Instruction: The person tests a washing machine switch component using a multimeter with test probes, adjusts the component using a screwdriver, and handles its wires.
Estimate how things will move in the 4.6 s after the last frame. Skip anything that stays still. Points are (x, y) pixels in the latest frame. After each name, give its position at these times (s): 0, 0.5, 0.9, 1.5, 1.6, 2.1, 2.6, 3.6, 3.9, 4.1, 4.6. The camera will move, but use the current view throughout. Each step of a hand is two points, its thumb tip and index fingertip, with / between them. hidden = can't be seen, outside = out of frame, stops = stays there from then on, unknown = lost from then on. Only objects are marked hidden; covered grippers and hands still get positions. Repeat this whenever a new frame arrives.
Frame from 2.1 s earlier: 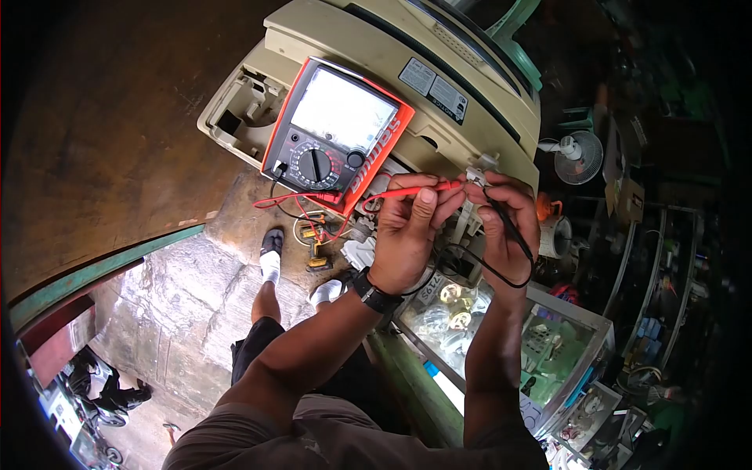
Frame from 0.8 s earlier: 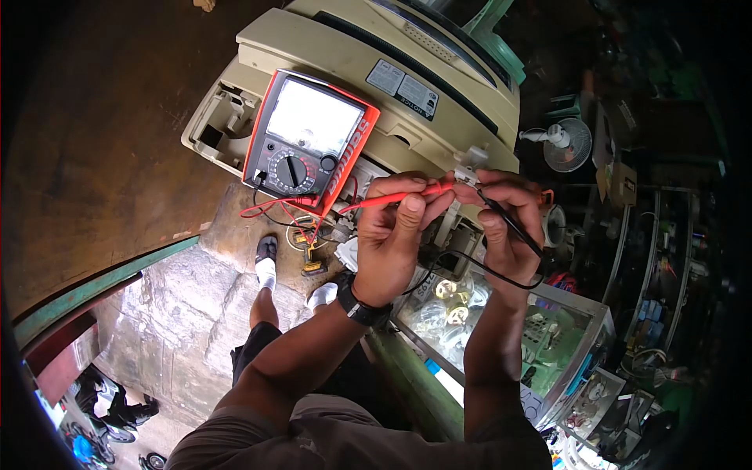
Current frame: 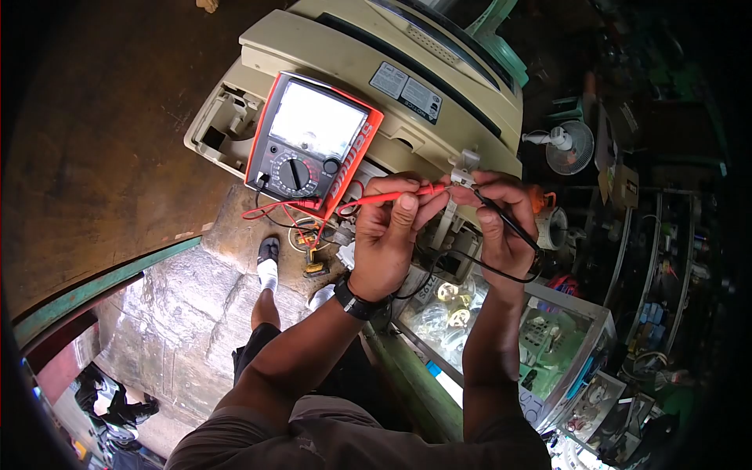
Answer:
right hand: (483, 210)/(483, 188) (481, 208)/(481, 185) (481, 204)/(480, 185) (476, 210)/(477, 191) (476, 209)/(476, 192) (475, 206)/(475, 190) (475, 210)/(475, 193) (473, 210)/(477, 191) (466, 200)/(472, 184) (470, 202)/(473, 185) (476, 216)/(475, 190)

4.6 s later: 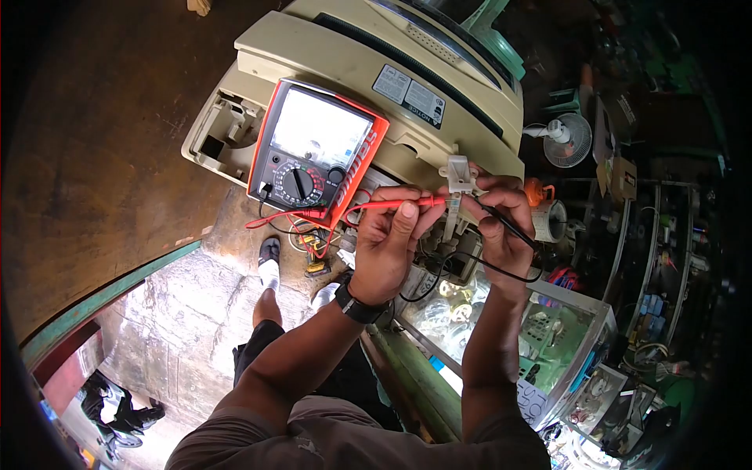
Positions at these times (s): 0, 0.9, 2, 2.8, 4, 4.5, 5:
red test probe: (404, 203) (394, 221) (389, 251) (309, 331) (328, 270) (319, 289) (393, 273)
black test probe: (506, 223) (469, 250) (451, 255) (466, 252) (398, 256) (426, 255) (440, 248)
white plastic switch with lever: (458, 181) (431, 191) (425, 196) (457, 193) (372, 209) (435, 199) (411, 214)
left hand: (406, 207)/(414, 193) (415, 221)/(423, 208) (404, 262)/(418, 215) (318, 332)/(304, 310) (322, 286)/(321, 289) (313, 300)/(323, 312) (391, 280)/(402, 293)
right hand: (484, 225)/(482, 198) (437, 223)/(451, 211) (426, 220)/(449, 211) (448, 218)/(473, 218) (377, 233)/(386, 226) (447, 210)/(444, 188) (395, 236)/(416, 207)

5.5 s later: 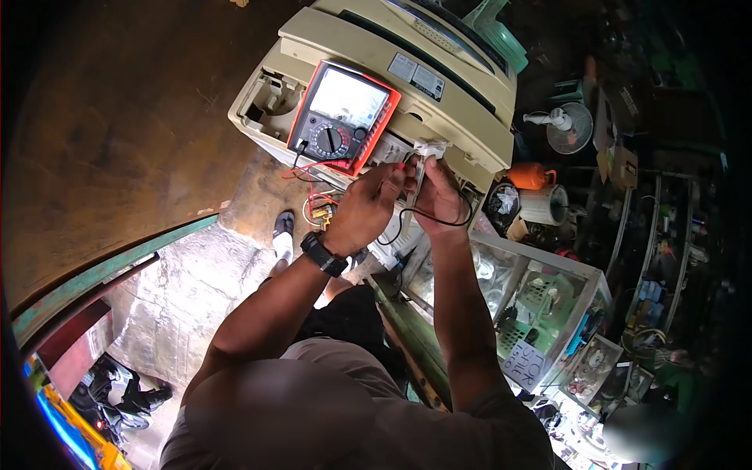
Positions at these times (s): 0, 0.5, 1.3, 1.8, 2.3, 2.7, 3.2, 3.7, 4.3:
white plastic switch with lever: (428, 154) (422, 154) (417, 152) (409, 152) (410, 155) (410, 158) (412, 169) (410, 170) (405, 164)
left hand: (397, 180)/(404, 172) (403, 166)/(404, 165) (408, 163)/(415, 138) (401, 159)/(404, 137) (401, 159)/(415, 141) (402, 162)/(414, 146) (402, 174)/(413, 157) (401, 174)/(410, 157) (396, 169)/(405, 152)
right hand: (436, 158)/(422, 144) (430, 163)/(412, 146) (430, 162)/(408, 152) (414, 174)/(430, 156) (425, 162)/(433, 152) (431, 161)/(426, 152) (429, 173)/(426, 162) (424, 174)/(423, 165) (419, 170)/(422, 156)

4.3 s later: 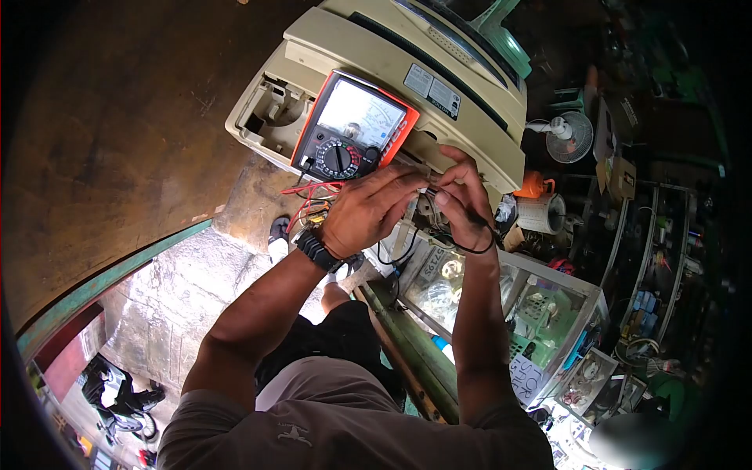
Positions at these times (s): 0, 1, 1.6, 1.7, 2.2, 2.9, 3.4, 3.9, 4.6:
black test probe: (462, 208) (446, 212) (435, 222) (435, 223) (436, 219) (443, 219) (442, 214) stops
white plastic switch with lever: (422, 192) (417, 191) (409, 193) (406, 194) (408, 192) (416, 186) (414, 181) (414, 178) (420, 178)
left hand: (412, 197)/(424, 180) (405, 209)/(417, 192) (388, 216)/(398, 205) (386, 216)/(396, 206) (387, 212)/(397, 202) (396, 206)/(408, 194) (392, 201)/(402, 190) (391, 203)/(404, 191) (396, 201)/(409, 189)
right hand: (435, 198)/(439, 182) (429, 208)/(451, 154) (416, 223)/(437, 159) (414, 222)/(437, 158) (415, 220)/(463, 145) (422, 213)/(472, 140) (421, 212)/(460, 137) (419, 207)/(473, 133) (426, 206)/(479, 135)

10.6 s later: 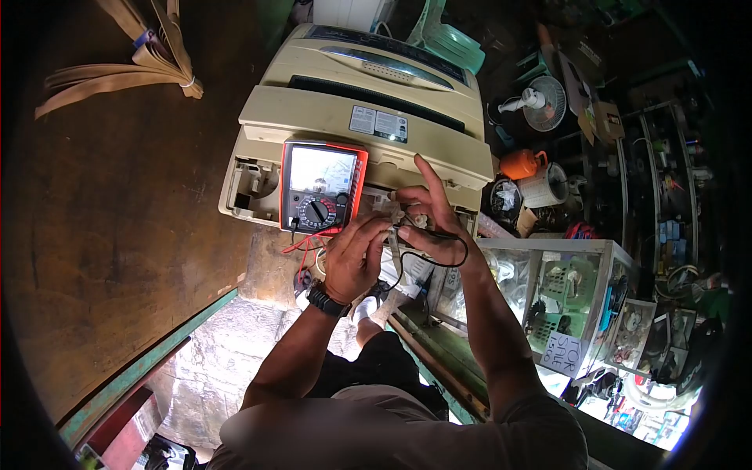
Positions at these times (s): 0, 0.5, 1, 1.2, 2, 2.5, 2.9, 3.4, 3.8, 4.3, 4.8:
black test probe: (424, 231) (424, 231) (420, 230) (421, 231) (427, 248) (447, 288) (450, 306) (442, 316) (413, 294) (439, 281) (446, 271)
white plastic switch with lever: (391, 214) (392, 214) (387, 215) (387, 215) (393, 238) (410, 278) (415, 287) (405, 295) (375, 260) (407, 250) (412, 243)
left hand: (379, 233)/(385, 221) (379, 233)/(384, 220) (373, 233)/(378, 220) (373, 234)/(380, 222) (379, 252)/(386, 239) (390, 293)/(402, 279) (395, 312)/(410, 301) (389, 316)/(400, 304) (358, 285)/(371, 269) (393, 274)/(404, 261) (396, 263)/(408, 249)
right hand: (402, 234)/(420, 160) (400, 234)/(420, 160) (395, 232)/(416, 160) (396, 233)/(415, 163) (399, 251)/(422, 176) (415, 291)/(451, 208) (423, 311)/(461, 224) (415, 317)/(443, 231) (385, 289)/(425, 213) (416, 276)/(442, 209) (420, 268)/(450, 201)

